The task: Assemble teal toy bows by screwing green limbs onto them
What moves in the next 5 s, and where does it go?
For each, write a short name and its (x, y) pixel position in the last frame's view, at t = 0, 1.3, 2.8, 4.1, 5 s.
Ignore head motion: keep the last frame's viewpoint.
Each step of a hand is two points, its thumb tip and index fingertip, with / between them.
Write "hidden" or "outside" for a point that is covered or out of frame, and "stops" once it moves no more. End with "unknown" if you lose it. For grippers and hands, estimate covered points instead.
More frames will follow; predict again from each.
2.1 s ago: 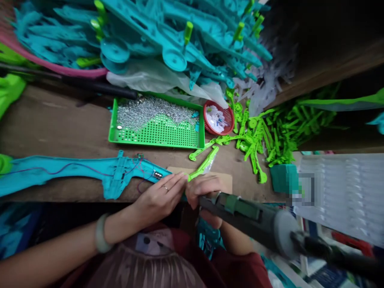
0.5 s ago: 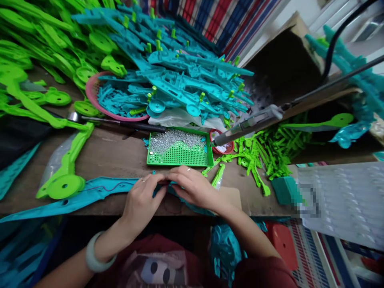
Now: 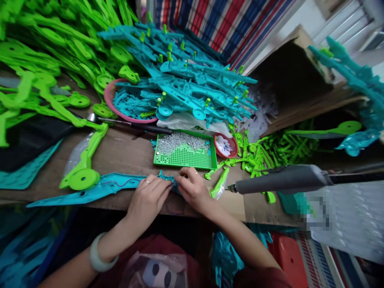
teal bow half with wiring: (137, 182) (136, 183) (141, 182) (144, 182) (146, 182)
left hand: (170, 187)/(172, 186) (167, 187)/(167, 189) (170, 188)/(173, 187) (177, 197)/(177, 192) (180, 194)/(181, 195)
right hand: (179, 182)/(172, 181) (171, 179)/(171, 183) (181, 187)/(181, 189) (188, 185)/(188, 188) (196, 192)/(190, 192)

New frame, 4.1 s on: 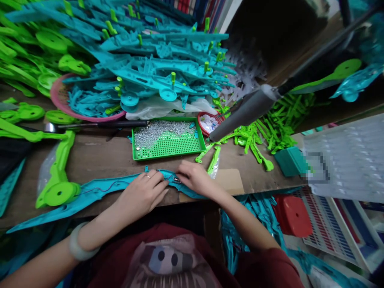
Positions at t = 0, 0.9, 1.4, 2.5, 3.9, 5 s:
teal bow half with wiring: (127, 182) (129, 182) (130, 182) (130, 181) (131, 181) (112, 184)
left hand: (166, 189)/(167, 184) (169, 185)/(171, 186) (164, 186)/(168, 184) (162, 184)/(168, 178) (160, 184)/(167, 180) (156, 189)/(159, 183)
right hand: (177, 175)/(177, 177) (186, 180)/(182, 181) (188, 184)/(184, 185) (188, 175)/(182, 171) (185, 184)/(181, 179) (175, 178)/(170, 180)

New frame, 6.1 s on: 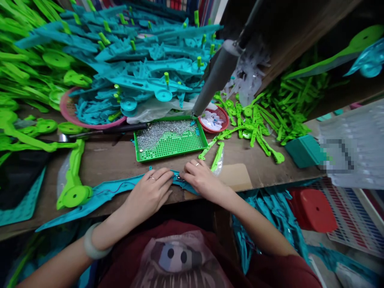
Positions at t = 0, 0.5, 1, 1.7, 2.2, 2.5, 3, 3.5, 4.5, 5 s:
left hand: (171, 187)/(174, 180) (170, 183)/(175, 180) (170, 183)/(175, 178) (168, 183)/(176, 179) (169, 180)/(177, 179) (172, 182)/(176, 182) (168, 180)/(175, 178) (167, 183)/(173, 180) (163, 192)/(167, 185) (166, 189)/(173, 180)
right hand: (182, 178)/(182, 177) (191, 183)/(189, 180) (193, 183)/(190, 181) (192, 186)/(189, 181) (187, 189)/(185, 190) (187, 191)/(182, 181) (184, 196)/(183, 186) (192, 198)/(186, 188) (192, 183)/(190, 182) (190, 183)/(188, 180)

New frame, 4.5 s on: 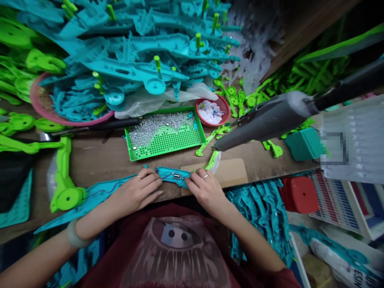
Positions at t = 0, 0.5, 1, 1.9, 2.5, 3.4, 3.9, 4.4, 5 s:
teal bow half with wiring: (123, 183) (123, 183) (126, 182) (130, 178) (130, 178) (136, 173) stops
left hand: (160, 191)/(163, 184) (163, 188)/(169, 179) (164, 186)/(170, 177) (180, 185)/(180, 187) (182, 185)/(187, 182) (185, 186)/(183, 182) (185, 186)/(185, 181) (183, 186)/(182, 183) (182, 186)/(182, 183)
right hand: (188, 182)/(186, 180) (186, 181)/(185, 177) (189, 185)/(184, 179) (187, 184)/(186, 187) (189, 199)/(186, 186) (190, 195)/(189, 189) (199, 192)/(192, 188) (195, 189)/(198, 188) (187, 183)/(190, 183)

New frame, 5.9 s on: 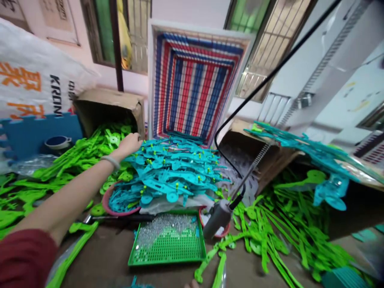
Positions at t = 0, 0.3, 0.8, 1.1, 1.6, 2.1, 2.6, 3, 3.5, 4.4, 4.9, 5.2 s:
grey electric screwdriver: (217, 220) (217, 220) (217, 220) (217, 220) (217, 220) (217, 220) (217, 220) (217, 220) (217, 220) (217, 220) (213, 216) (211, 214)
teal bow cover half: hidden hidden hidden (135, 126) (147, 185) (153, 191) outside outside outside outside outside outside
small green limb with clear blade: outside outside outside outside outside outside outside outside outside (211, 282) outside outside
left hand: (143, 142)/(141, 139) (151, 142)/(148, 139) (149, 143)/(146, 139) (121, 125)/(118, 125) outside/(108, 286) outside outside outside outside outside outside outside

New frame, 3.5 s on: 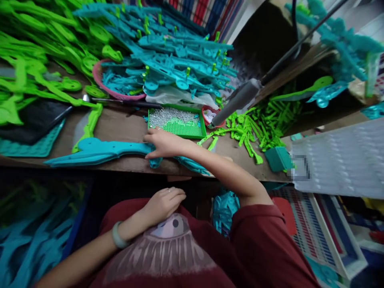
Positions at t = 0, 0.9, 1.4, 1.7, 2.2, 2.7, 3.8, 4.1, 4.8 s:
grey electric screwdriver: (239, 101) (239, 101) (226, 101) (221, 102) (209, 82) stops
teal bow half with wiring: hidden hidden hidden hidden hidden hidden (138, 157) (136, 150) (128, 152)
teal bow cover half: (149, 151) (159, 150) (168, 150) (165, 149) (172, 151) (176, 151) (187, 154) (190, 158) (190, 159)
small green limb with clear blade: (212, 145) (206, 149) (214, 153) (214, 153) (214, 151) (216, 163) (228, 158) (226, 160) (221, 156)
left hand: (180, 199)/(186, 198) (189, 169)/(198, 155) (200, 169)/(211, 160) (201, 171)/(209, 156) (203, 170)/(209, 162) (204, 172)/(211, 165) (216, 173)/(220, 159) (213, 176)/(215, 161) (211, 179)/(214, 164)
right hand: (146, 157)/(147, 146) (204, 167)/(200, 164) unknown

